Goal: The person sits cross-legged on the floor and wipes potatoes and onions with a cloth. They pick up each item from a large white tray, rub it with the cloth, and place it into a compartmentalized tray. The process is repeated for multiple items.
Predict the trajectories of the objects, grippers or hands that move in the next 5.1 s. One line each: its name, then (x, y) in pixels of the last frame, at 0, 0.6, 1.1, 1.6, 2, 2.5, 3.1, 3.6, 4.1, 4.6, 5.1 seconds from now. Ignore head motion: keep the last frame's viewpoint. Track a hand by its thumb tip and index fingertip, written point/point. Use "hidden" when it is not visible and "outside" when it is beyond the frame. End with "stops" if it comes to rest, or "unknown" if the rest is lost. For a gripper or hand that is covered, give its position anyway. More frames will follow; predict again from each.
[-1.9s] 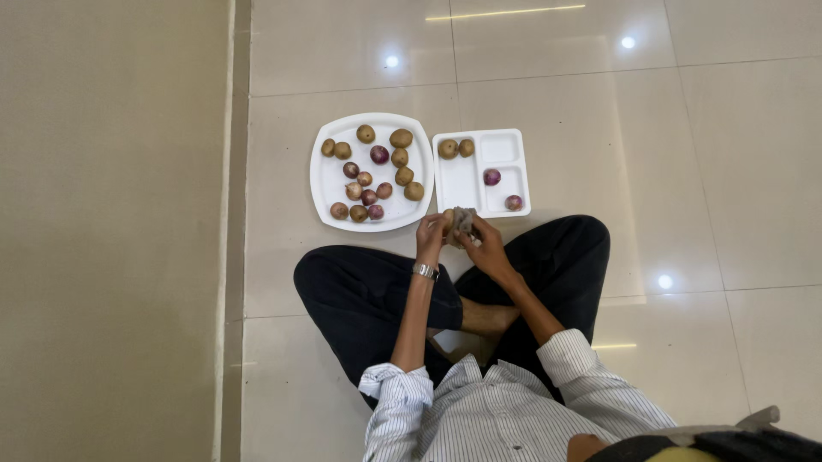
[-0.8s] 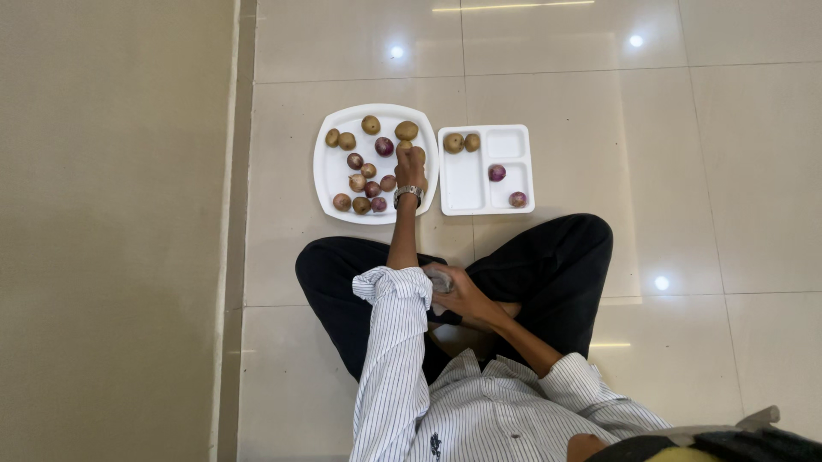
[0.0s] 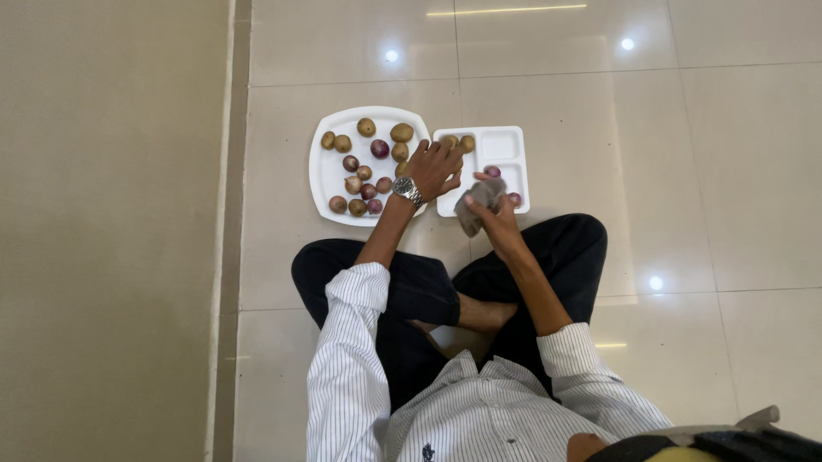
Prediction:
small brown potato: (490, 224) (597, 306) (452, 198) (427, 198) (431, 192) (436, 183) (444, 172) (445, 169) (447, 166) (449, 163) (435, 156)
grey cloth: (479, 204) (501, 140) (483, 165) (459, 186) (437, 178) (433, 174) (462, 165) (475, 159) (464, 152) (472, 154) (465, 157)
left hand: (456, 174)/(454, 154) (605, 325)/(603, 292) (453, 194)/(452, 190) (420, 185)/(426, 194) (425, 173)/(434, 184) (429, 177)/(438, 186) (451, 173)/(441, 163) (449, 177)/(458, 162) (450, 177)/(457, 164) (446, 175)/(455, 164) (439, 164)/(437, 149)
right hand: (465, 206)/(472, 182) (499, 130)/(499, 127) (485, 156)/(484, 141) (457, 182)/(461, 176) (443, 183)/(438, 172) (440, 175)/(439, 165) (465, 155)/(458, 158) (459, 155)/(465, 152) (461, 164)/(465, 154) (472, 155)/(466, 155) (462, 159)/(456, 150)

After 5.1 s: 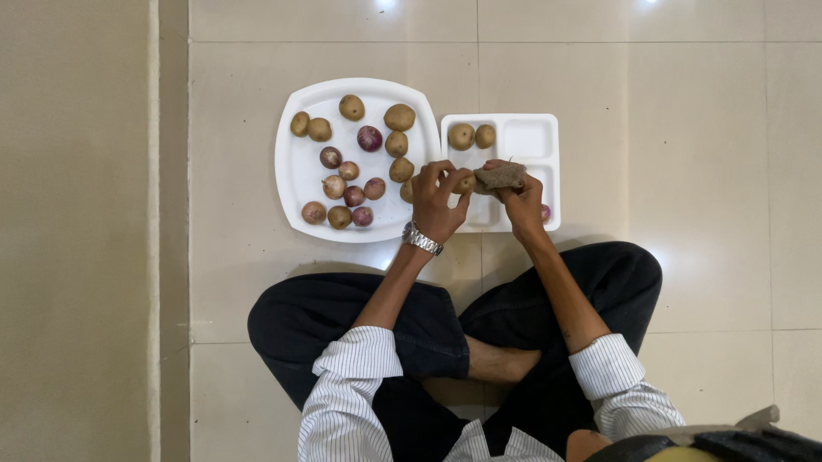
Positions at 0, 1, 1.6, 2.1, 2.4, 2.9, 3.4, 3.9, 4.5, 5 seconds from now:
small brown potato: (464, 182) (456, 184) (460, 182) (451, 184) (451, 186) (450, 197) (453, 199) (450, 197) (446, 196) (444, 195)
grey cloth: (500, 177) (489, 184) (487, 181) (480, 182) (481, 188) (481, 198) (481, 197) (469, 183) (472, 199) (482, 202)
left hand: (468, 192)/(467, 175) (455, 172)/(455, 175) (469, 179)/(459, 168) (452, 172)/(452, 173) (451, 172)/(452, 178) (456, 179)/(460, 189) (477, 199)/(462, 208) (476, 195)/(473, 194) (472, 192)/(466, 192) (471, 190)/(466, 196)
right hand: (495, 179)/(488, 166) (485, 195)/(487, 170) (490, 179)/(488, 167) (475, 210)/(483, 164) (481, 189)/(481, 184) (495, 175)/(483, 180) (500, 171)/(491, 176) (487, 184)/(482, 167) (472, 204)/(472, 187) (478, 194)/(484, 186)

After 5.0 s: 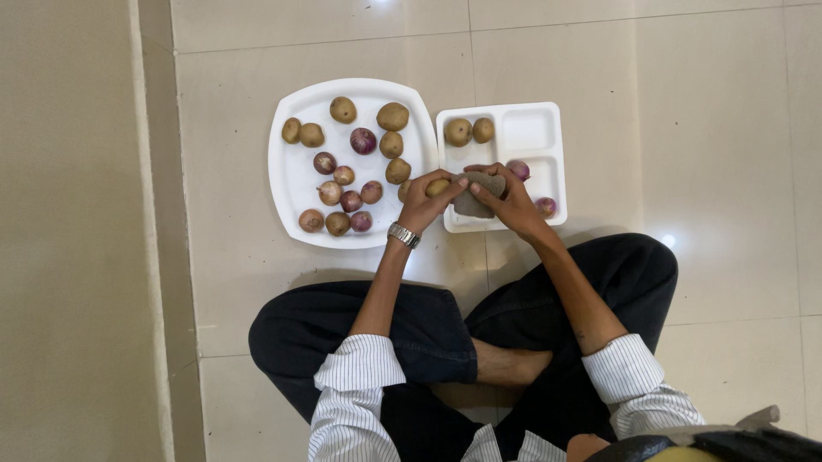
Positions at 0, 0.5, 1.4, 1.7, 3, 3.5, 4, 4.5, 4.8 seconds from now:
small brown potato: (438, 189) (448, 191) hidden hidden hidden (439, 200) (439, 200) (443, 199) (439, 206)
grey cloth: (478, 194) (474, 194) (472, 186) (470, 191) (451, 213) (451, 220) (451, 220) (450, 214) (462, 203)
left hand: (465, 183)/(461, 189) (442, 169)/(453, 179) (469, 195)/(463, 175) (482, 207)/(482, 187) (434, 187)/(432, 195) stops
right hand: (472, 186)/(479, 176) (464, 201)/(468, 175) (471, 199)/(467, 180) (475, 195)/(464, 184) (451, 229)/(446, 205) (448, 230)/(447, 209) (451, 227)/(449, 209) (450, 224)/(446, 207) (458, 204)/(460, 192)

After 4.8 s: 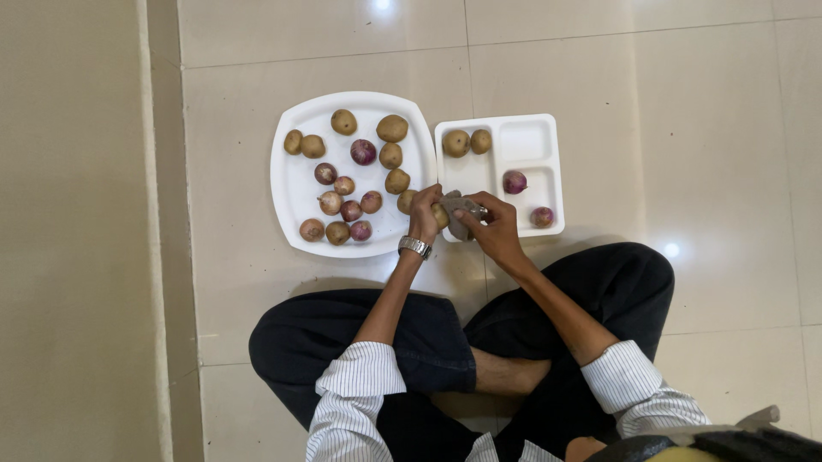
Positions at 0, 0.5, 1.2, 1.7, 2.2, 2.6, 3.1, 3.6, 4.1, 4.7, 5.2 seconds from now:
grey cloth: (460, 213) (460, 220) (454, 218) (455, 223) (461, 215) (452, 235) (456, 223) stops
left hand: (435, 193)/(434, 204) (437, 197)/(432, 206) (431, 193)/(428, 207) (433, 194)/(433, 207) (437, 193)/(437, 208) (437, 192)/(437, 209) (439, 194)/(438, 210) (433, 194)/(434, 207) (411, 174)/(426, 215) (412, 178)/(427, 211) (436, 194)/(434, 203)
right hand: (456, 214)/(458, 202) (459, 214)/(449, 202) (454, 226)/(455, 205) (455, 231)/(456, 210) (458, 223)/(462, 203) (452, 235)/(454, 210) (455, 228)/(456, 204) (453, 231)/(453, 206) (452, 235)/(447, 207) (451, 230)/(447, 203) (453, 221)/(452, 198)

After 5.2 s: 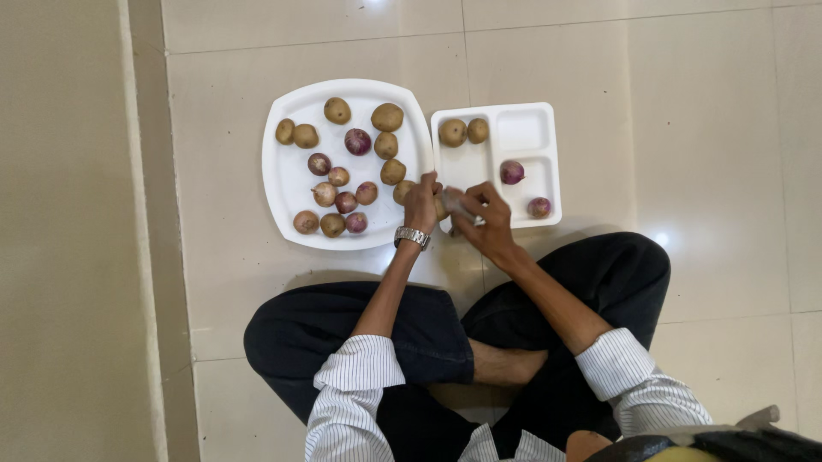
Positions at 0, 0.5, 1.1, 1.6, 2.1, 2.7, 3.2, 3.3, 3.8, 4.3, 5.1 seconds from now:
small brown potato: (439, 207) (439, 206) (442, 196) (446, 209) (457, 215) (456, 212) (445, 206) (440, 202) (454, 197) (454, 199) (452, 185)
grey cloth: (457, 207) (454, 208) (462, 196) (463, 208) (469, 209) (470, 226) (465, 214) (462, 211) (454, 226) (471, 201) (472, 190)
left hand: (437, 183)/(434, 192) (436, 191)/(440, 192) (442, 179)/(448, 187) (431, 167)/(438, 197) (448, 177)/(444, 183) (454, 168)/(451, 175) (426, 161)/(451, 185) (430, 165)/(449, 183) (452, 175)/(473, 176) (458, 171)/(458, 190) (446, 168)/(459, 176)
right hand: (454, 211)/(453, 187) (452, 217)/(448, 192) (461, 201)/(459, 177) (460, 215)/(456, 195) (462, 215)/(460, 201) (469, 215)/(467, 201) (464, 213)/(465, 195) (462, 215)/(462, 195) (455, 223)/(454, 205) (475, 197)/(475, 174) (470, 195)/(468, 172)

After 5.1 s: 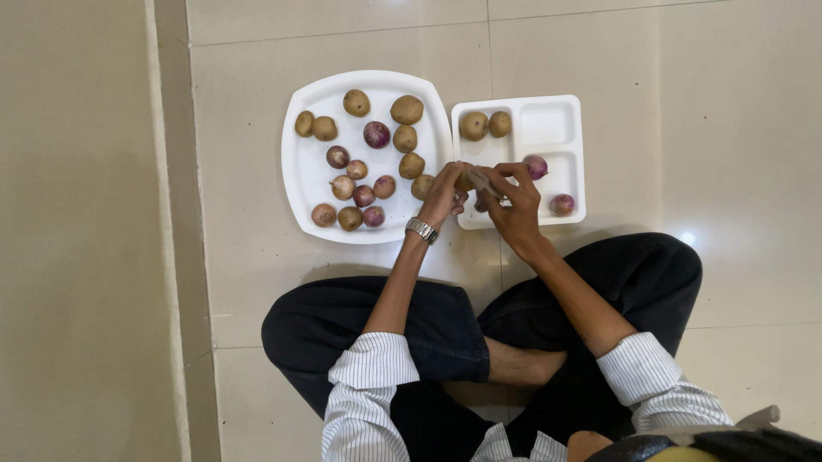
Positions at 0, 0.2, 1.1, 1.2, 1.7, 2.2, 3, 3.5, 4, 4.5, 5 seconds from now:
small brown potato: (464, 181) (477, 183) (476, 190) (480, 187) (477, 189) (485, 184) (471, 166) (473, 171) (464, 168) (455, 165) (449, 183)
grey cloth: (483, 186) (498, 179) (492, 178) (493, 177) (490, 180) (506, 177) (501, 163) (511, 174) (477, 181) (492, 168) (482, 185)
left hand: (458, 164)/(471, 172) (475, 174)/(479, 176) (472, 163)/(468, 187) (472, 161)/(471, 185) (468, 161)/(476, 184) (473, 166)/(480, 190) (469, 165)/(473, 155) (469, 167)/(475, 159) (462, 158)/(466, 160) (474, 164)/(454, 155) (475, 168)/(464, 190)
right hand: (481, 191)/(479, 168) (492, 176)/(494, 159) (481, 190)/(482, 163) (485, 184)/(485, 164) (471, 203)/(479, 161) (484, 177)/(492, 165) (504, 168)/(495, 157) (541, 153)/(503, 146) (487, 182)/(483, 162) (512, 171)/(505, 160) (484, 199)/(480, 163)

